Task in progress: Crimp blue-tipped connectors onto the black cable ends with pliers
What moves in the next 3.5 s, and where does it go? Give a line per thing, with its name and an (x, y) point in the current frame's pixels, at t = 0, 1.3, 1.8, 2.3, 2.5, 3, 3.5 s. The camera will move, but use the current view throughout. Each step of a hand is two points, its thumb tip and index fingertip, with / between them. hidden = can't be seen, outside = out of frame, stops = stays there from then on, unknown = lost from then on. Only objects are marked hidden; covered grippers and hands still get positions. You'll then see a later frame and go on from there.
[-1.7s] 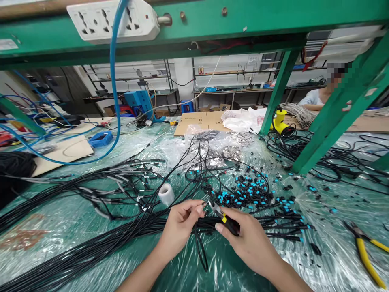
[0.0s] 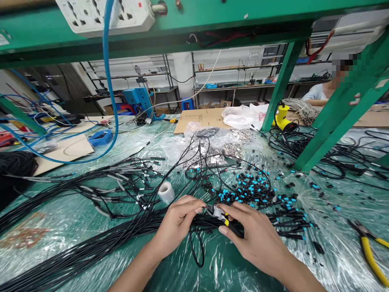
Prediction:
black-handled pliers with yellow collars: (227, 218) hidden hidden (207, 253) (207, 253) (207, 253) hidden
looped black cable: (194, 240) hidden hidden hidden hidden (196, 235) (205, 252)
smartphone: hidden hidden outside outside outside (218, 201) (216, 208)
right hand: (224, 226)/(217, 208) (230, 184)/(220, 169) unknown

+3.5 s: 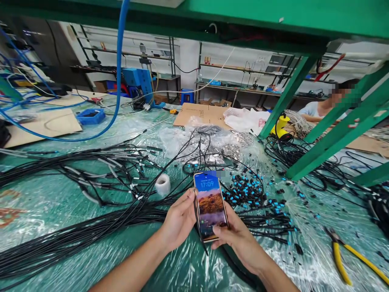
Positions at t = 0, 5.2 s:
smartphone: (210, 205) (290, 178)
right hand: (215, 228)/(213, 200) (317, 184)/(287, 173)

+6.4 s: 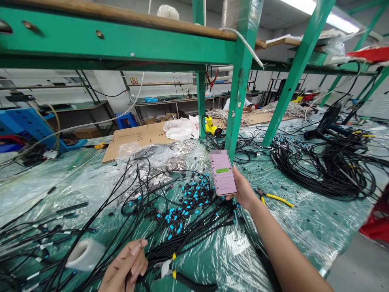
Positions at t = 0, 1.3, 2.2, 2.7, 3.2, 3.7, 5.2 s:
black-handled pliers with yellow collars: (175, 268) (175, 268) (177, 265) (179, 241) (174, 240) (176, 236) (180, 241)
smartphone: (222, 173) (237, 188) (233, 190) stops
right hand: (233, 167)/(218, 171) (240, 184)/(243, 183) (190, 278)/(176, 250) (180, 258)/(178, 234) (177, 253)/(171, 228) (178, 246)/(173, 222) (174, 259)/(168, 237)

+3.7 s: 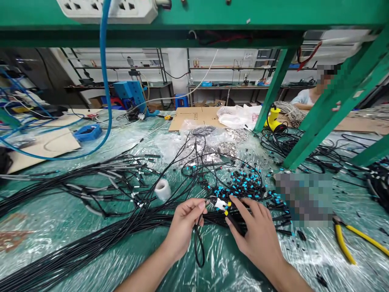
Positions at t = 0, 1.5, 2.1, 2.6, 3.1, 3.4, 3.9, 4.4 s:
black-handled pliers with yellow collars: (228, 209) (234, 215) (230, 216) (230, 216) (229, 216) (229, 220) (237, 209) (230, 211)
looped black cable: (198, 240) (196, 241) (195, 242) (195, 242) (196, 242) (196, 239) (197, 238) (201, 233)
right hand: (231, 218)/(231, 197) (233, 226)/(227, 207) (235, 226)/(229, 201) (235, 227)/(229, 202) (237, 227)/(229, 202) (234, 237)/(225, 211) (238, 224)/(235, 199) (234, 223)/(231, 199)

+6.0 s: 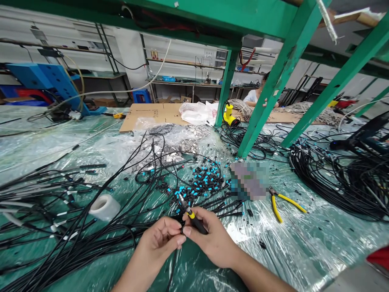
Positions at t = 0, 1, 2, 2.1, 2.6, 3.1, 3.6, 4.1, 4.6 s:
black-handled pliers with yellow collars: (193, 217) (197, 207) (190, 215) (189, 217) (188, 217) (188, 217) (186, 222) (185, 231) (187, 237)
looped black cable: (175, 258) (174, 263) (142, 269) (141, 269) (140, 269) (139, 270) (138, 272) (135, 273) (127, 278)
left hand: (185, 235)/(180, 235) (186, 234)/(184, 232) (160, 216)/(165, 216) (160, 218)/(165, 219) (161, 217)/(167, 218) (162, 217)/(167, 218) (160, 217)/(167, 216) (160, 218)/(166, 222) (158, 222)/(164, 227)
right hand: (184, 230)/(183, 223) (187, 224)/(187, 215) (192, 223)/(187, 204) (192, 224)/(186, 204) (192, 225)/(187, 204) (192, 225)/(186, 203) (188, 232)/(182, 213) (184, 243)/(177, 241) (195, 238)/(175, 258)

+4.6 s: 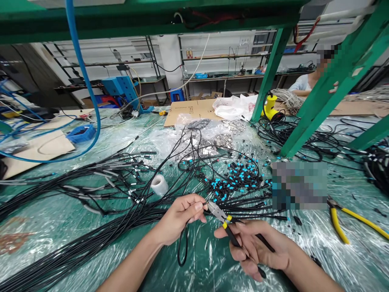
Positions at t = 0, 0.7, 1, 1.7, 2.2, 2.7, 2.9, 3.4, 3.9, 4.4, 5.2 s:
black-handled pliers with yellow collars: (229, 223) (226, 210) (226, 213) (226, 209) (225, 211) (226, 209) (231, 202) (234, 217) (237, 217) (238, 218) hidden
looped black cable: (183, 239) (185, 236) (187, 235) (190, 236) (191, 234) (188, 232) (191, 234) (187, 243) (187, 253) (186, 254) (194, 221)
left hand: (204, 202)/(208, 209) (203, 201)/(206, 204) (202, 200)/(206, 203) (205, 201)/(207, 200) (205, 200)/(206, 197) (201, 199)/(209, 195) (206, 197)/(213, 193) (204, 203)/(215, 202) (202, 212)/(214, 205) (203, 211)/(214, 205) (211, 212)/(217, 215)
right hand: (238, 225)/(217, 238) (229, 220)/(222, 198) (229, 222)/(220, 202) (227, 218)/(223, 194) (224, 221)/(219, 200) (226, 218)/(220, 200) (233, 209)/(229, 190) (235, 227)/(223, 213) (240, 227)/(233, 199) (238, 230)/(234, 201) unknown

